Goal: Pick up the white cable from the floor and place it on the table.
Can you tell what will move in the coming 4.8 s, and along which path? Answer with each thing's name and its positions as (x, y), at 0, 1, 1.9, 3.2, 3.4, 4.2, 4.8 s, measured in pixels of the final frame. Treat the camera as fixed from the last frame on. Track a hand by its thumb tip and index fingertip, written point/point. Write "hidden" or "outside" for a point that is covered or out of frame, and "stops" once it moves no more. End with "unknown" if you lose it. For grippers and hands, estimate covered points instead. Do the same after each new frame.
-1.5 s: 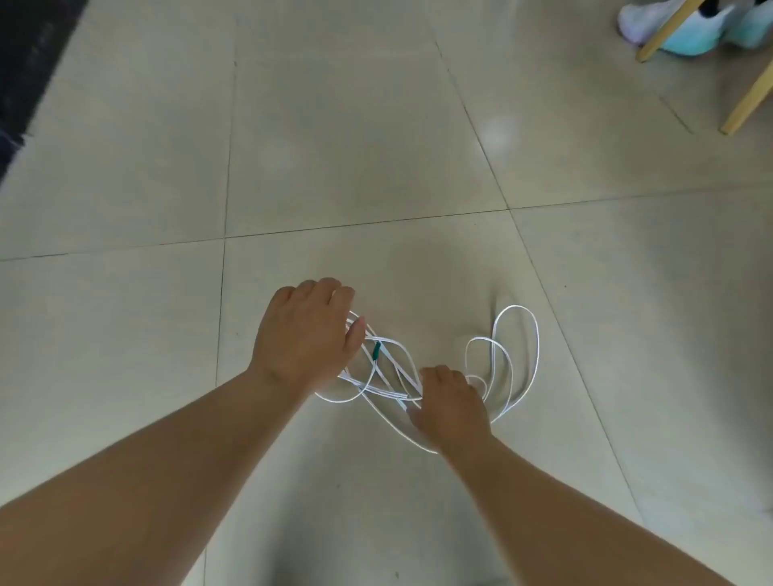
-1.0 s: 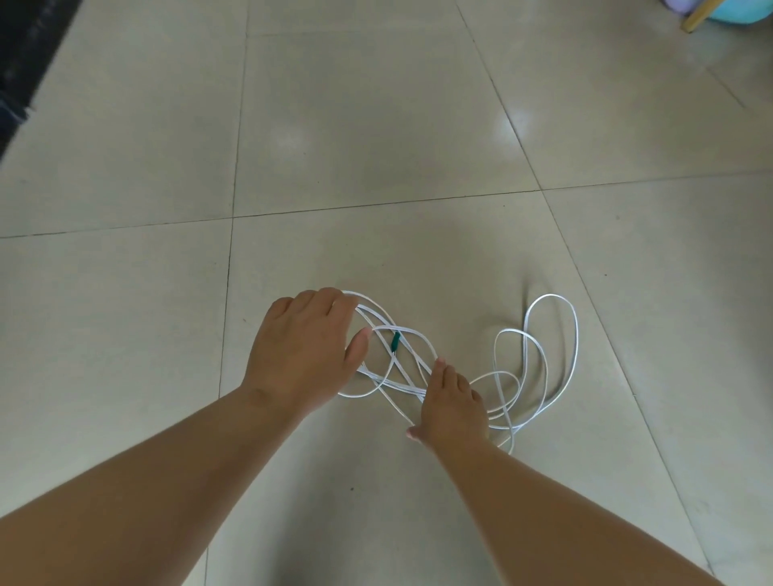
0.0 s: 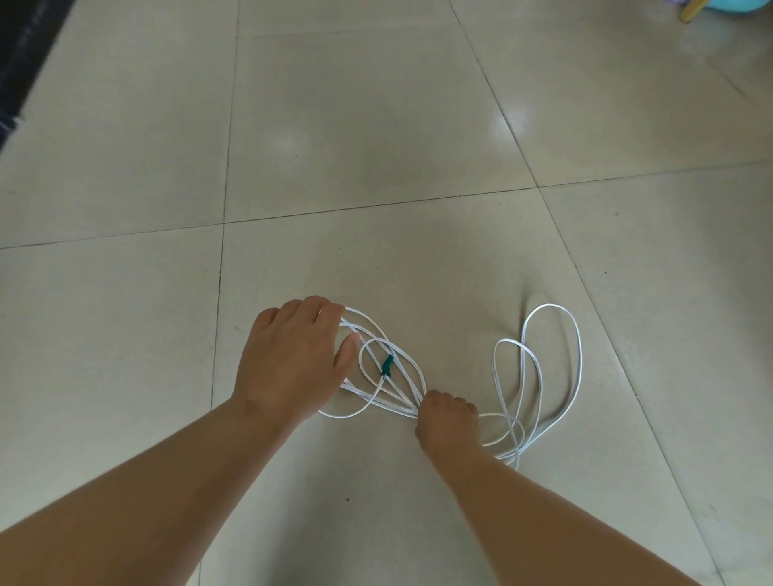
white cable with green connector: (420, 404) (441, 291) hidden hidden hidden hidden outside
left hand: (347, 335)/(334, 316) (359, 218)/(346, 201) unknown
right hand: (435, 412)/(431, 404) (464, 297)/(454, 280) unknown

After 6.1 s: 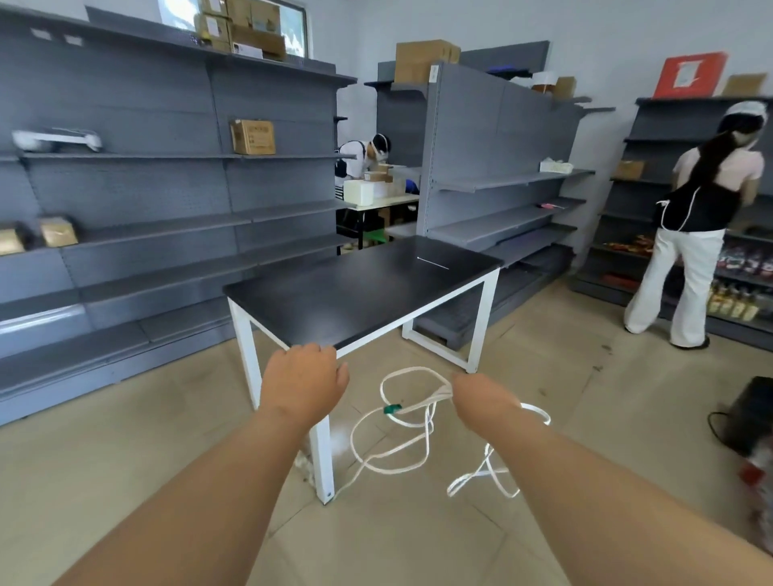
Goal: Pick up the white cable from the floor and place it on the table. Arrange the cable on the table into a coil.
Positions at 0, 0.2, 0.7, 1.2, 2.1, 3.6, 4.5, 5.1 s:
white cable with green connector: (443, 396) (448, 354) (432, 264) (392, 211) (334, 244) (359, 279) (353, 268) (339, 204)
left hand: (340, 355)/(325, 361) (359, 320)/(345, 331) (364, 250)/(352, 256) (341, 212)/(331, 216) (305, 227)/(296, 234) (321, 263)/(314, 271) (317, 244)/(309, 250) (328, 189)/(321, 187)
right hand: (473, 397)/(460, 389) (476, 352)/(464, 348) (450, 260)/(445, 258) (402, 207)/(401, 208) (343, 237)/(336, 240) (348, 292)/(345, 296) (339, 251)/(334, 255) (339, 156)/(339, 162)

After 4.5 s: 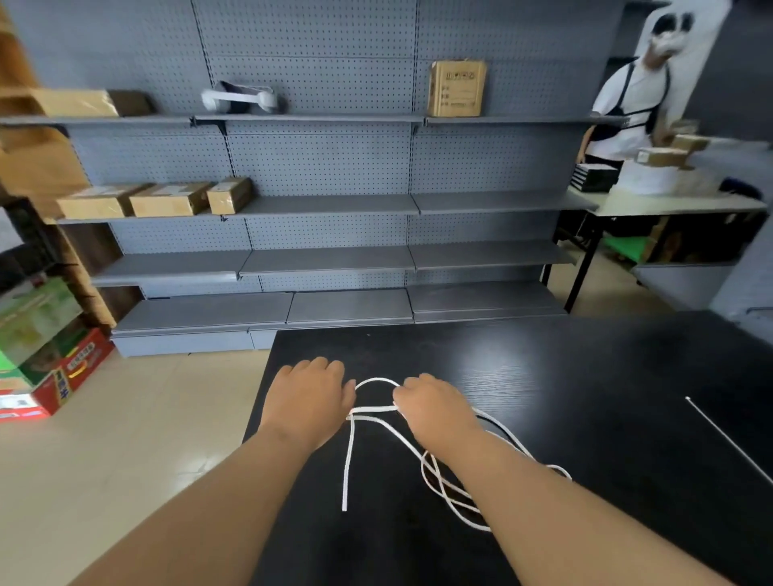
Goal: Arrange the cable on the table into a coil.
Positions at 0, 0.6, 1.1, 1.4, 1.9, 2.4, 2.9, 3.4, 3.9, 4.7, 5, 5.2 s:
white cable with green connector: (429, 459) (413, 301) (467, 159) (539, 75) (604, 115) (534, 162) (513, 193) (504, 196) (515, 208) (524, 216) stops
left hand: (351, 372)/(339, 371) (408, 240)/(401, 227) (472, 166)/(479, 165) (546, 71)/(543, 87) (601, 102)/(591, 114) (522, 155)/(543, 188) (517, 242)/(525, 224) (500, 175)/(511, 179) (541, 156)/(546, 151) (563, 176)/(553, 182) (553, 182)/(553, 184) (544, 178)/(545, 183)
right hand: (415, 396)/(403, 395) (466, 135)/(466, 155) (599, 92)/(590, 100) (638, 84)/(649, 63) (613, 124)/(604, 141) (603, 118)/(602, 138) (594, 134)/(594, 144) (589, 173)/(592, 187) (584, 162)/(574, 160) (569, 167)/(562, 173) (573, 163)/(573, 168) (581, 159)/(575, 166)

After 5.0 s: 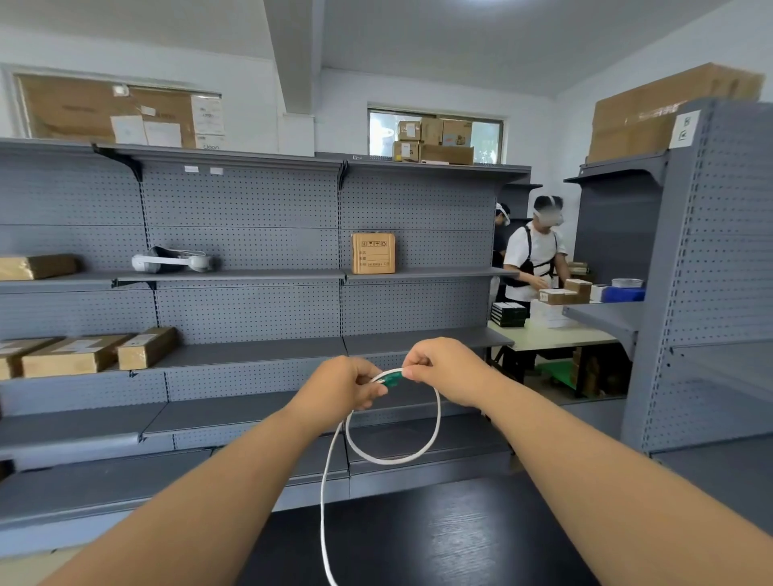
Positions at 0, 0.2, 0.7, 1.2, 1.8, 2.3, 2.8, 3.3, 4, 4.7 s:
white cable with green connector: (358, 423) (357, 425) (354, 430) (369, 417) (376, 393) (376, 408) (375, 425) (381, 423) (369, 403) (370, 423)
left hand: (384, 386)/(386, 387) (378, 381)/(382, 384) (383, 366)/(384, 367) (373, 393)/(373, 396) (370, 343)/(373, 345) (393, 325)/(391, 328) (396, 342)/(396, 343) (385, 382)/(383, 382) (367, 352)/(368, 344) (395, 333)/(399, 333)
right hand: (400, 368)/(401, 373) (406, 365)/(405, 369) (397, 369)/(401, 372) (428, 345)/(431, 363) (452, 352)/(449, 360) (432, 354)/(430, 357) (412, 353)/(416, 362) (420, 346)/(426, 363) (450, 348)/(446, 356) (408, 338)/(410, 348)

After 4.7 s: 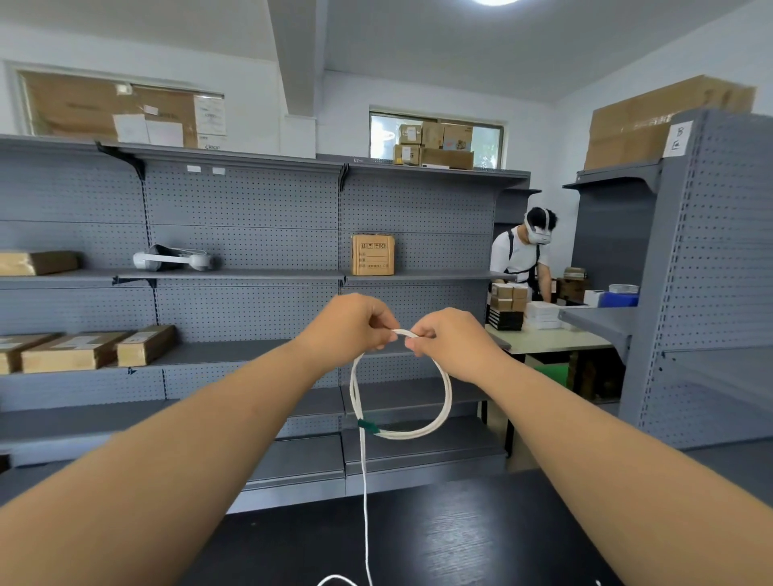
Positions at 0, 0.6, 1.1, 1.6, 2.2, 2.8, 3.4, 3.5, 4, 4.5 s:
white cable with green connector: (367, 417) (370, 412) (367, 394) (353, 426) (366, 423) (355, 398) (354, 412) (355, 413) (369, 410) (373, 401)
left hand: (393, 331)/(397, 331) (380, 374)/(382, 371) (366, 337)/(367, 340) (381, 348)/(387, 347) (362, 362)/(375, 380) (364, 347)/(366, 347) (378, 344)/(380, 354) (376, 347)/(379, 356) (357, 370)/(364, 371) (372, 348)/(380, 364)
right hand: (406, 336)/(407, 346) (420, 323)/(417, 334) (430, 331)/(428, 346) (396, 345)/(396, 349) (423, 331)/(419, 343) (437, 337)/(428, 346) (395, 344)/(395, 342) (401, 336)/(400, 342) (418, 342)/(426, 358) (428, 333)/(431, 343)

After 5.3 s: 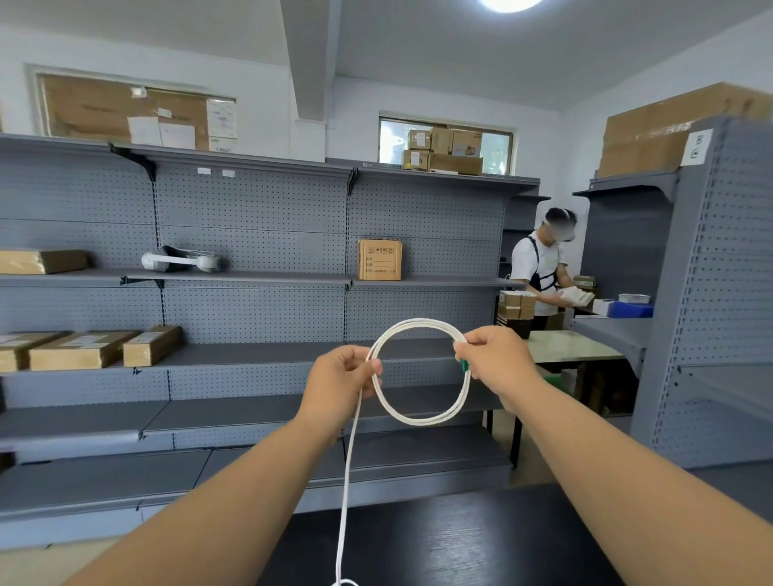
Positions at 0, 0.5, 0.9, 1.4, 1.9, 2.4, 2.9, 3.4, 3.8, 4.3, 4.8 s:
white cable with green connector: (384, 404) (362, 440) (365, 450) (379, 433) (383, 432) (372, 415) (374, 435) (389, 441) (379, 443) (372, 410) (368, 426)
left hand: (377, 361)/(381, 363) (397, 351)/(400, 355) (399, 370)/(402, 368) (367, 404)/(379, 406) (385, 387)/(397, 388) (378, 355)/(383, 361) (404, 355)/(404, 365) (395, 398)/(393, 397) (378, 401)/(382, 404) (368, 358)/(368, 360) (388, 338)/(390, 340)
right hand: (455, 344)/(450, 355) (412, 372)/(412, 363) (415, 368)/(412, 372) (437, 354)/(434, 361) (447, 340)/(446, 353) (456, 355)/(456, 365) (424, 364)/(429, 370) (435, 353)/(442, 369) (440, 355)/(445, 373) (455, 344)/(457, 362) (432, 356)/(435, 364)

